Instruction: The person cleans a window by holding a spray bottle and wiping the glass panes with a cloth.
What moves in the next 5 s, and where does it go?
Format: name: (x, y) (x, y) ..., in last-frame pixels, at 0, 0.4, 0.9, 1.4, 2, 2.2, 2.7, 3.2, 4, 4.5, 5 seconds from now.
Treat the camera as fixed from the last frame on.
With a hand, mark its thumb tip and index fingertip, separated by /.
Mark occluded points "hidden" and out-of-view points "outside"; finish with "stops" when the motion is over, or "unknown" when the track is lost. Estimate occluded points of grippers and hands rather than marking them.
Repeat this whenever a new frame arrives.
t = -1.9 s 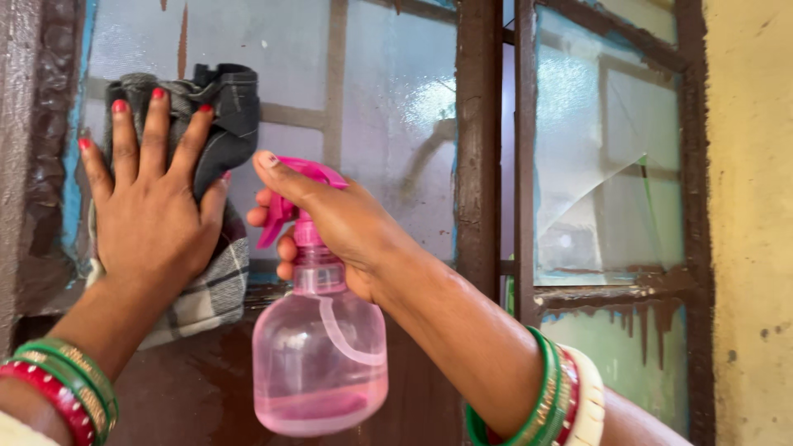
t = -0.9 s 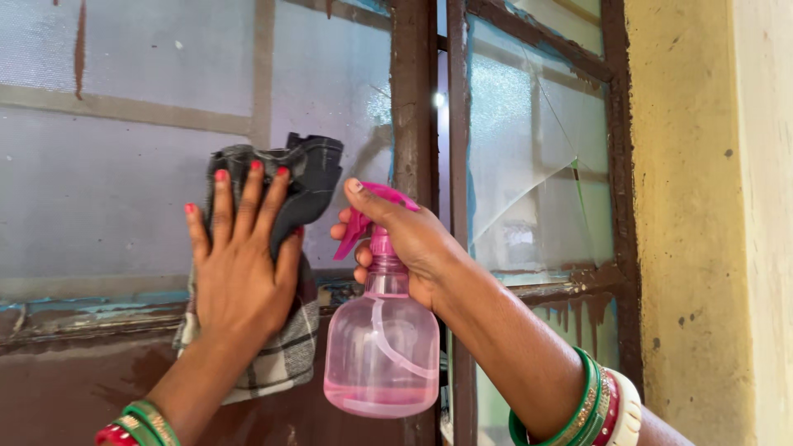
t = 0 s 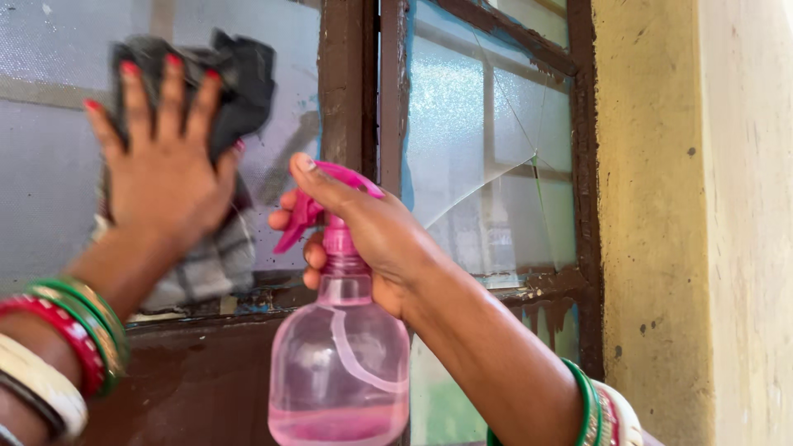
pink spray bottle: (341, 332) (321, 342) (320, 345) (334, 384) outside outside outside outside outside outside outside
dark grey and white checked cloth: (208, 161) (186, 179) (184, 194) (231, 314) (257, 291) (200, 319) (159, 330) (171, 251) (164, 360) (152, 398) (40, 361)
left hand: (240, 152)/(213, 77) (219, 177)/(205, 99) (221, 183)/(203, 108) (310, 335)/(308, 294) (282, 343)/(291, 278) (192, 325)/(202, 245) (171, 334)/(175, 254) (192, 323)/(177, 255) (173, 394)/(191, 301) (162, 403)/(169, 310) outside
right hand: (301, 164)/(289, 204) (271, 168)/(260, 211) (271, 180)/(259, 226) (303, 224)/(280, 261) (274, 266)/(258, 308) (263, 284)/(249, 319) (242, 314)/(234, 344) (176, 287)/(160, 326) (288, 334)/(273, 362) (248, 351)/(232, 381) (220, 364)/(209, 393)

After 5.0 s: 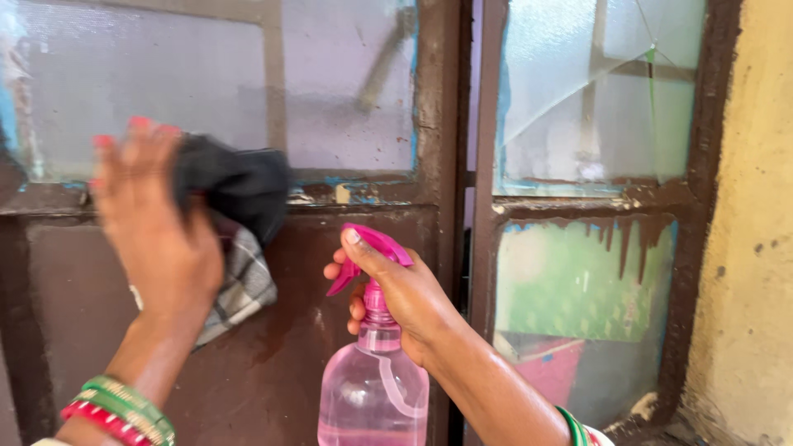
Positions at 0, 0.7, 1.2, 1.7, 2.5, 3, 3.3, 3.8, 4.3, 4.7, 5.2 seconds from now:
pink spray bottle: (375, 362) (384, 348) (401, 337) (371, 331) (326, 336) (304, 333) (280, 338) (277, 343) (278, 344) (273, 341) (269, 345)
dark grey and white checked cloth: (223, 223) (280, 238) (262, 203) (258, 207) (193, 218) (136, 181) (188, 236) (131, 226) (77, 173) (79, 161) (52, 177)
left hand: (191, 200)/(170, 142) (259, 194)/(233, 129) (229, 182)/(232, 125) (234, 176)/(234, 115) (175, 206)/(161, 144) (101, 189)/(98, 115) (164, 258)/(180, 209) (147, 247)/(119, 192) (55, 200)/(11, 147) (81, 196)/(58, 142) (67, 229)/(38, 166)
right hand: (351, 232)/(340, 258) (357, 221)/(349, 245) (383, 219)/(371, 243) (351, 198)/(337, 228) (303, 217)/(294, 245) (280, 220)/(273, 246) (257, 224)/(249, 249) (252, 229)/(241, 256) (252, 231)/(244, 257) (244, 234)/(237, 260) (237, 241)/(230, 266)

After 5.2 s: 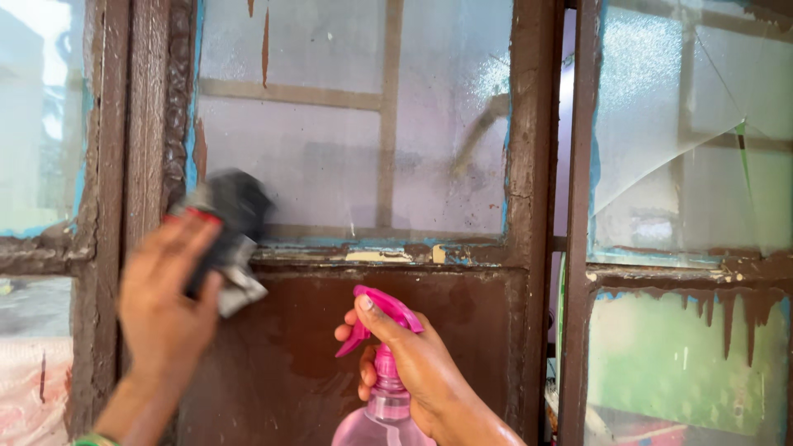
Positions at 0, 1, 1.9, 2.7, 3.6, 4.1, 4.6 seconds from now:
pink spray bottle: (387, 399) (395, 398) (438, 405) (468, 445) (516, 429) (527, 405) (532, 405)
dark grey and white checked cloth: (227, 238) (296, 328) (316, 292) (359, 336) (417, 345) (417, 331) (408, 313)
left hand: (227, 279)/(223, 230) (290, 343)/(279, 289) (321, 306)/(310, 264) (348, 354)/(365, 306) (419, 366)/(440, 317) (413, 352)/(433, 305) (397, 328)/(412, 283)
right hand: (365, 299)/(350, 320) (371, 300)/(358, 324) (414, 301)/(398, 323) (442, 299)/(422, 321) (497, 298)/(476, 319) (513, 285)/(488, 307) (518, 287)/(490, 307)

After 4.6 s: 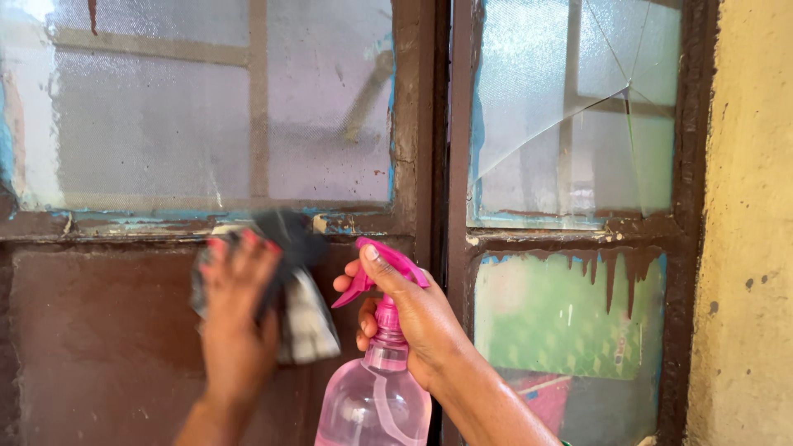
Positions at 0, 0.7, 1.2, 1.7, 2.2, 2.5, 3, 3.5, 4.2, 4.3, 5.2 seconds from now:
pink spray bottle: (380, 369) (377, 371) (369, 370) (392, 358) (384, 349) (384, 328) (352, 283) (340, 255) (334, 261) (339, 259) (348, 267)
dark grey and white checked cloth: (275, 285) (280, 333) (276, 321) (303, 283) (278, 238) (248, 220) (246, 174) (239, 170) (218, 131) (170, 98) (200, 147)
left hand: (268, 301)/(275, 253) (279, 349)/(304, 304) (278, 333)/(295, 286) (301, 295)/(317, 245) (273, 237)/(278, 184) (221, 222)/(235, 167) (251, 186)/(241, 121) (267, 181)/(252, 108) (246, 149)/(208, 61) (215, 114)/(166, 30) (247, 168)/(248, 96)
right hand: (370, 251)/(351, 274) (368, 255)/(349, 278) (356, 252)/(337, 277) (384, 240)/(363, 265) (362, 233)/(348, 258) (360, 210)/(342, 237) (325, 160)/(313, 193) (325, 129)/(306, 148) (304, 148)/(282, 180) (312, 142)/(292, 177) (328, 159)/(308, 185)

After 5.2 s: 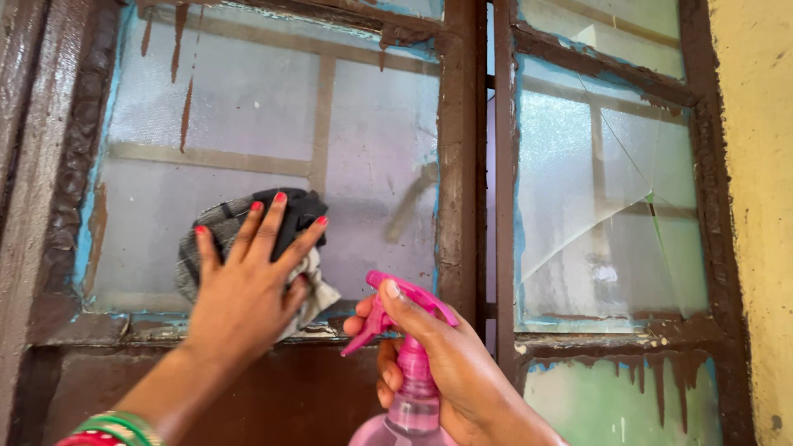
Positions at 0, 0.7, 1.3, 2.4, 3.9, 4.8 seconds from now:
pink spray bottle: (411, 399) (414, 396) (373, 355) (366, 341) (485, 381) (364, 374)
dark grey and white checked cloth: (258, 258) (236, 242) (190, 230) (212, 230) (298, 239) (163, 207)
left hand: (298, 276)/(308, 211) (275, 254)/(273, 193) (215, 235)/(214, 184) (243, 233)/(243, 187) (325, 242)/(316, 192) (184, 214)/(185, 155)
right hand: (394, 285)/(368, 305) (392, 279)/(366, 307) (345, 217)/(337, 245) (350, 204)/(349, 231) (454, 253)/(428, 277) (345, 217)/(323, 247)

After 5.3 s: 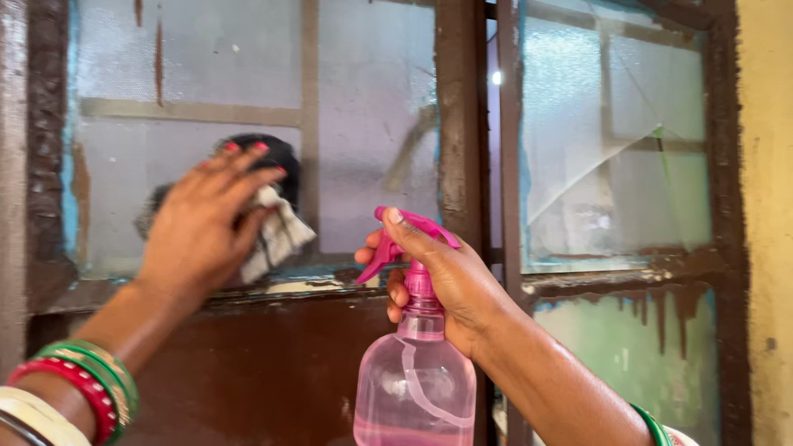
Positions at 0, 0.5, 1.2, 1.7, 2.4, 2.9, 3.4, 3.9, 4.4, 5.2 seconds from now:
pink spray bottle: (418, 349) (532, 324) (660, 288) (710, 288) (700, 271) (740, 287) (699, 266) (690, 279) (723, 271) outside
dark grey and white checked cloth: (245, 208) (365, 214) (513, 162) (516, 157) (576, 178) (554, 155) (573, 185) (582, 182) (570, 160) (651, 211)
left hand: (273, 210)/(275, 171) (377, 208)/(380, 172) (549, 166)/(553, 130) (544, 173)/(550, 137) (601, 173)/(607, 127) (580, 139)/(580, 105) (594, 171)/(595, 136) (600, 165)/(601, 127) (601, 142)/(597, 109) (660, 214)/(684, 187)
right hand: (392, 209)/(377, 235) (511, 185)/(484, 213) (652, 161)/(616, 185) (693, 174)/(651, 201) (700, 146)/(660, 174) (719, 176)/(682, 201) (694, 147)/(654, 172) (682, 165)/(651, 182) (718, 158)/(686, 181) outside/(766, 181)

